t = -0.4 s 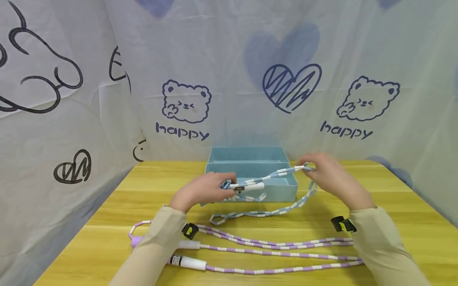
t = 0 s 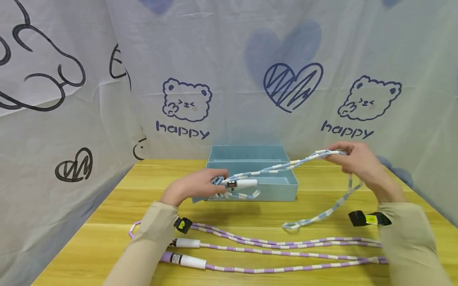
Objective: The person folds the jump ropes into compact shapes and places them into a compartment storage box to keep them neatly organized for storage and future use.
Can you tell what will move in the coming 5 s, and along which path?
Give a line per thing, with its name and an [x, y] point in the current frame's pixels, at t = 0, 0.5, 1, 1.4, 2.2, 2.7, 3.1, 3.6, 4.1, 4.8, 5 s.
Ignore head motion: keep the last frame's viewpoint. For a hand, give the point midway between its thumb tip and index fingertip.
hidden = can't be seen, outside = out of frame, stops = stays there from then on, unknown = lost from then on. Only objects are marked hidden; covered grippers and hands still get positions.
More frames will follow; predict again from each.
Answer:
blue and white beaded jump rope: [232, 185] [241, 190] [243, 190] [244, 195] [242, 180] [237, 171] [240, 178] [241, 191] stops
left hand: [228, 184] [234, 188] [237, 190] [236, 197] [240, 179] [234, 172] [240, 179] [245, 188] [247, 190] [242, 189] [242, 187]
right hand: [317, 156] [318, 164] [252, 186] [260, 180] [277, 175] [264, 201] [251, 205] [247, 185] [252, 185] [295, 165] [289, 168]

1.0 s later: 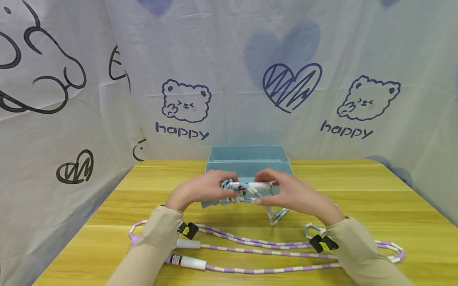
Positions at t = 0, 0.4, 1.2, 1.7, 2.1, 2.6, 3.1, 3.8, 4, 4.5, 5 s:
blue and white beaded jump rope: [243, 191] [244, 195] [241, 181] [237, 172] [240, 178] [240, 191] [244, 191] [242, 192] [243, 192] [245, 183] [242, 180]
left hand: [236, 191] [236, 197] [240, 180] [234, 172] [240, 179] [245, 189] [246, 190] [242, 189] [242, 188] [247, 176] [243, 177]
right hand: [251, 187] [260, 181] [277, 175] [264, 202] [251, 205] [246, 186] [252, 185] [294, 165] [289, 168] [280, 189] [271, 207]

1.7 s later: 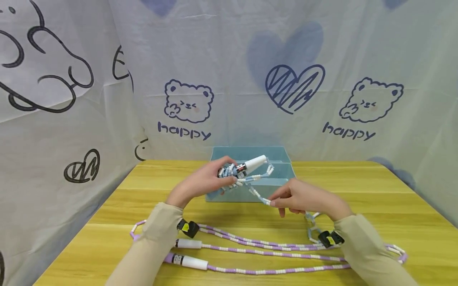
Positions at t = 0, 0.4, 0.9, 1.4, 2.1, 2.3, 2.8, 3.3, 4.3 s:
blue and white beaded jump rope: [239, 172] [242, 179] [243, 192] [246, 191] [245, 193] [246, 192] [247, 184] [244, 180] [244, 193]
left hand: [236, 173] [242, 180] [247, 190] [249, 191] [244, 190] [244, 188] [249, 176] [245, 178] [249, 192]
right hand: [266, 203] [254, 206] [249, 187] [255, 186] [297, 166] [292, 169] [283, 190] [274, 209] [250, 189]

